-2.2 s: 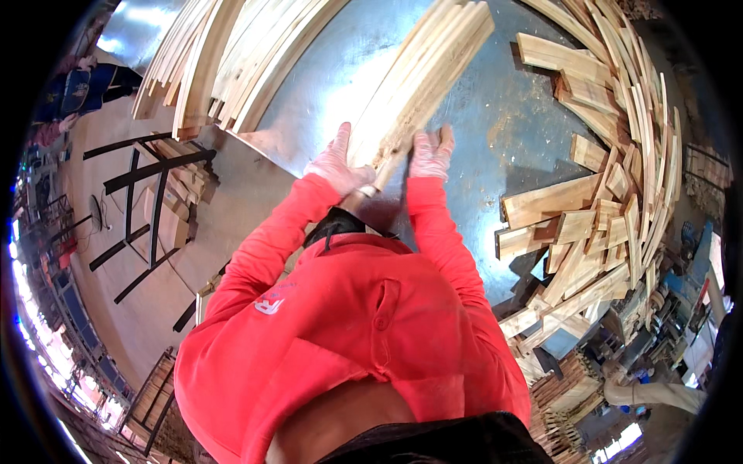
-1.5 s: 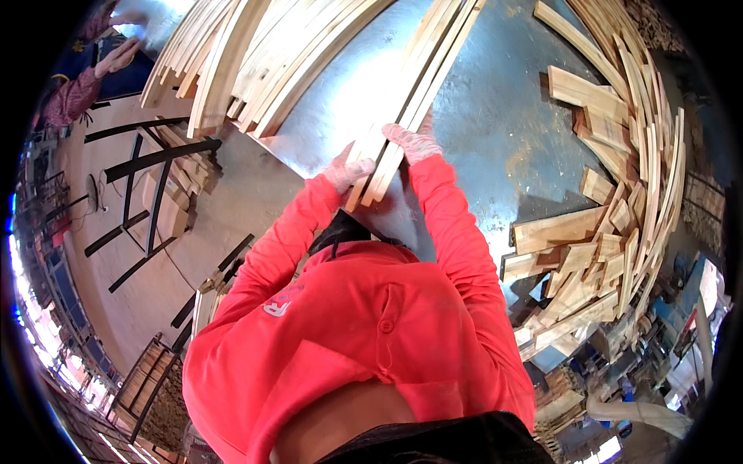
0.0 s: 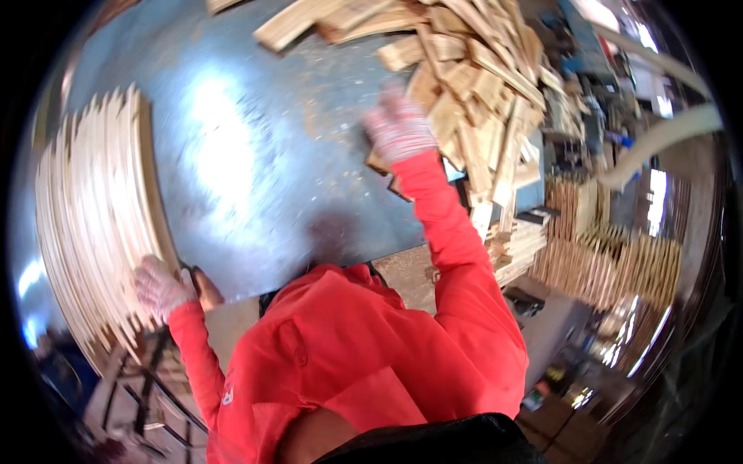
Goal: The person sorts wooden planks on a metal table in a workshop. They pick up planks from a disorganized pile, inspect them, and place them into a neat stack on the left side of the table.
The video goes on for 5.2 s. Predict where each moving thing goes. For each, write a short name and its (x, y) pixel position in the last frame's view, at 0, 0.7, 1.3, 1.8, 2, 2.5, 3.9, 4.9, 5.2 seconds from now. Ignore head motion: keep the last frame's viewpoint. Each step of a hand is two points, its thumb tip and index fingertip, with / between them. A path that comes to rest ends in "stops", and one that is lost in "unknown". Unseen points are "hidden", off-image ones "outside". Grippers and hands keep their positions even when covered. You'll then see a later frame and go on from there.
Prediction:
bundle of tan wooden planks: hidden (428, 111) (306, 144) (298, 188) (270, 165) (256, 168) (181, 225) (177, 218) (161, 223)
left hand: (179, 269)/(145, 252) (466, 94)/(428, 87) (306, 234)/(285, 235) (279, 288)/(274, 281) (276, 238)/(270, 223) (248, 238)/(236, 242) (192, 284)/(171, 267) (173, 278)/(189, 252) (149, 260)/(154, 269)
right hand: (369, 116)/(387, 93) (474, 98)/(459, 92) (325, 218)/(326, 193) (365, 213)/(343, 203) (302, 248)/(308, 235) (299, 238)/(309, 188) (330, 206)/(290, 177) (193, 246)/(187, 221) (179, 269)/(175, 212)

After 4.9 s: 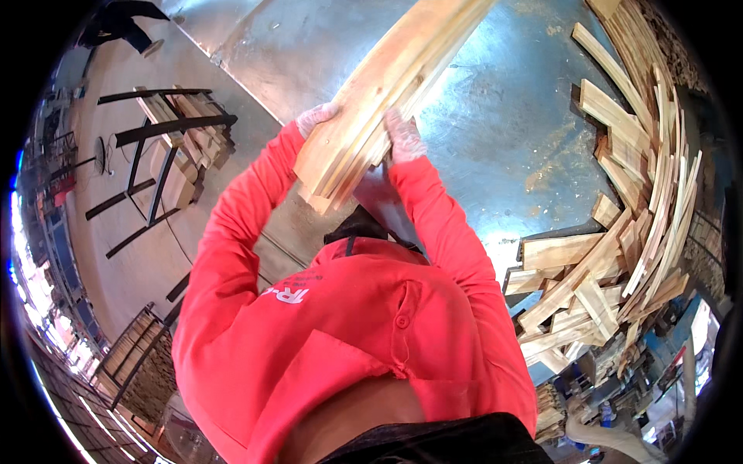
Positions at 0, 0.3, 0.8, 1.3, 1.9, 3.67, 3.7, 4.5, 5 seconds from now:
bundle of tan wooden planks: (383, 87) (365, 71) (333, 28) (308, 51) (308, 51) (308, 51) (308, 51) (331, 8) (353, 24)
bundle of golden wooden planks: hidden hidden (609, 253) (579, 308) (589, 243) (374, 66) (380, 57) (344, 23) (357, 36)
small bunch of pale planks: hidden hidden hidden hidden (571, 311) (446, 120) (432, 108) (354, 42) (365, 51)
left hand: (340, 113)/(365, 116) (336, 78)/(319, 86) (290, 104)/(263, 61) (551, 290)/(555, 269) (528, 245)/(549, 206) (351, 136)/(330, 89) (353, 137)/(332, 91) (282, 93)/(263, 51) (340, 72)/(322, 24)
right hand: (381, 120)/(392, 100) (342, 115)/(392, 83) (577, 244)/(596, 245) (543, 304)/(541, 289) (563, 312)/(579, 288) (403, 147)/(455, 138) (391, 143)/(447, 132) (272, 128)/(295, 107) (543, 241)/(552, 255)

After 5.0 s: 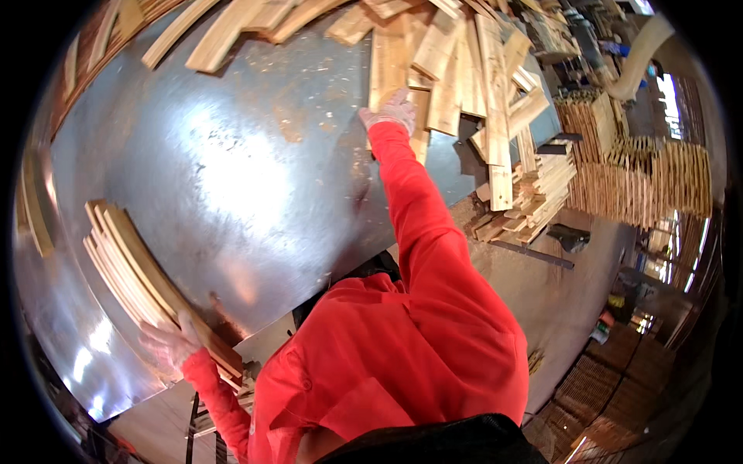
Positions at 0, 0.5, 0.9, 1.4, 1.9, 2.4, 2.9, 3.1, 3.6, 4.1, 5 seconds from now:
orange-tan wooden plank: (392, 81) (387, 168) (390, 123) (294, 170) (233, 211) (240, 174) (336, 158) (366, 143) (360, 153) (274, 134) (292, 172)
knotty wooden plank: (492, 87) (499, 91) (436, 131) (308, 159) (234, 197) (250, 162) (349, 129) (365, 131) (370, 140) (275, 121) (279, 145)
pale knotted wooden plank: (513, 122) (513, 122) (513, 122) (513, 96) (200, 39) hidden hidden hidden hidden hidden hidden
yellowish wooden plank: hidden hidden (482, 36) (482, 36) (482, 36) (472, 4) (364, 138) (370, 153) (369, 158) (266, 114) (262, 149)
pale plank with two dark knots: (499, 168) (499, 168) (499, 168) (499, 168) (499, 168) (499, 168) (499, 168) (499, 136) (440, 110) (273, 154) (277, 168)
left hand: (179, 311)/(143, 321) (382, 145)/(370, 139) (416, 140)/(397, 139) (296, 162)/(279, 159) (251, 210)/(233, 209) (263, 185)/(244, 171) (340, 146)/(334, 150) (367, 143)/(361, 147) (362, 156)/(364, 154) (272, 158)/(270, 153) (284, 163)/(280, 163)
right hand: (372, 111)/(393, 101) (475, 125)/(503, 113) (453, 195)/(453, 171) (492, 112)/(529, 113) (216, 83)/(225, 31) (436, 54)/(479, 46) (421, 218)/(419, 171) (488, 170)/(512, 154) (476, 212)/(493, 174) (467, 22)/(454, 15) (470, 45)/(464, 37)

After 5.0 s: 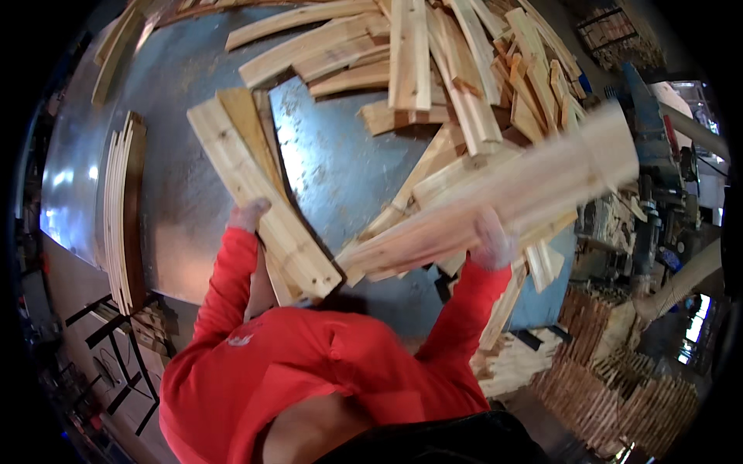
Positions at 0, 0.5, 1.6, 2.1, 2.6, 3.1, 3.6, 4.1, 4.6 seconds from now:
knotty wooden plank: (273, 180) (276, 180) (217, 191) (218, 196) (188, 200) (179, 208) (171, 203) hidden hidden
yellowish wooden plank: (258, 174) (260, 175) (208, 194) (208, 206) (179, 205) (170, 211) (162, 201) hidden hidden
pale plank with two dark knots: (258, 197) (261, 209) (195, 198) (193, 217) (166, 213) (148, 218) (146, 214) (146, 214) hidden
pinkish wooden plank: (493, 197) (269, 197) (189, 197) (189, 221) (164, 218) (147, 217) (144, 213) (144, 213) hidden
pale plank with reddish knots: hidden hidden hidden hidden hidden hidden hidden (157, 219) (135, 232)
left hand: (262, 198)/(264, 194) (284, 205)/(264, 185) (215, 204)/(180, 201) (175, 223)/(200, 210) (154, 245)/(160, 245) (116, 246)/(124, 247) (116, 319)/(121, 320) (137, 295)/(154, 288) (132, 312)/(154, 307)
right hand: (478, 201)/(483, 189) (331, 120)/(360, 95) (227, 285)/(229, 252) (210, 212)/(207, 213) (172, 250)/(186, 220) (156, 249)/(172, 232) (152, 123)/(162, 95) (158, 112)/(171, 86) (119, 117)/(130, 106)

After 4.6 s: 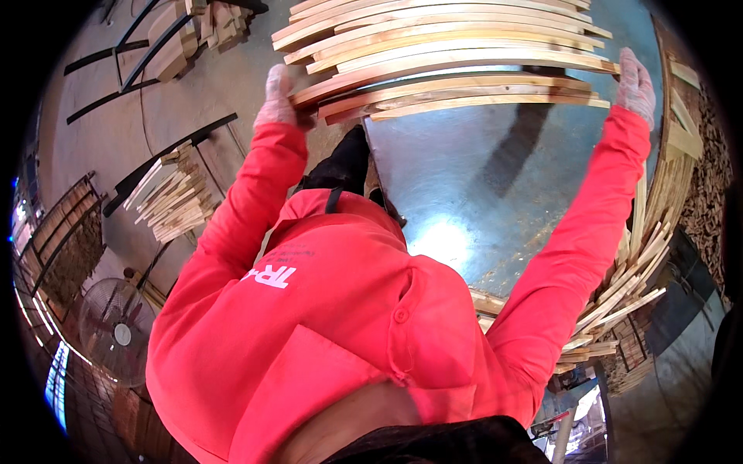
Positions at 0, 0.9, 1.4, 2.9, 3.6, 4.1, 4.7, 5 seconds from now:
pale plank with reddish knots: (453, 63) (581, 210) (536, 138) (494, 111) (493, 132) (501, 153) (510, 187) (513, 201)
brown wooden plank: hidden hidden (476, 81) (486, 87) (479, 116) (490, 138) (471, 120) (485, 150)
mottled pinkish wooden plank: hidden hidden hidden hidden (487, 123) (494, 140) (496, 164) (501, 178)
left hand: (277, 68)/(296, 82) (462, 201)/(463, 171) (299, 87)/(323, 91) (355, 110)/(349, 107) (393, 182)/(381, 139) (409, 195)/(400, 167) (385, 144)/(376, 132) (413, 164)/(418, 158)
right hand: (625, 51)/(622, 52) (505, 216)/(512, 209) (473, 149)/(487, 145) (444, 107)/(448, 104) (425, 138)/(430, 139) (449, 170)/(451, 164) (468, 210)/(477, 203) (483, 219)/(486, 210)

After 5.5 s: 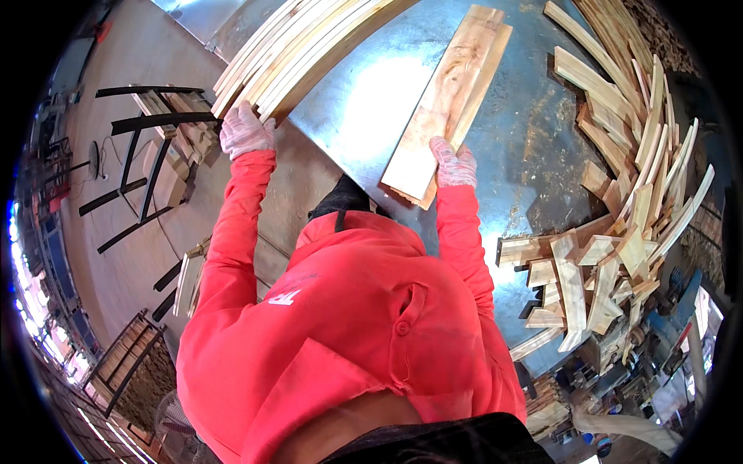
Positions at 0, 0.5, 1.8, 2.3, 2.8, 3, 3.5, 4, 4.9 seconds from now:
pale plank with reddish knots: (460, 110) (450, 106) (467, 109) (503, 114) (493, 90) (419, 32) (119, 89) (151, 121) hidden
mottled pinkish wooden plank: (443, 102) (422, 89) (448, 98) (532, 32) (656, 146) hidden hidden hidden hidden
left hand: (270, 116)/(251, 103) (417, 167)/(426, 140) (447, 144)/(442, 151) (531, 20)/(520, 22) (443, 135)/(437, 124) (413, 94)/(418, 72) (118, 98)/(119, 89) (159, 143)/(158, 143) (405, 225)/(407, 207)
right hand: (434, 138)/(447, 136) (451, 136)/(443, 133) (434, 173)/(455, 144) (479, 228)/(476, 198) (452, 185)/(462, 159) (398, 158)/(440, 113) (276, 85)/(290, 65) (284, 101)/(295, 94) (501, 272)/(511, 265)

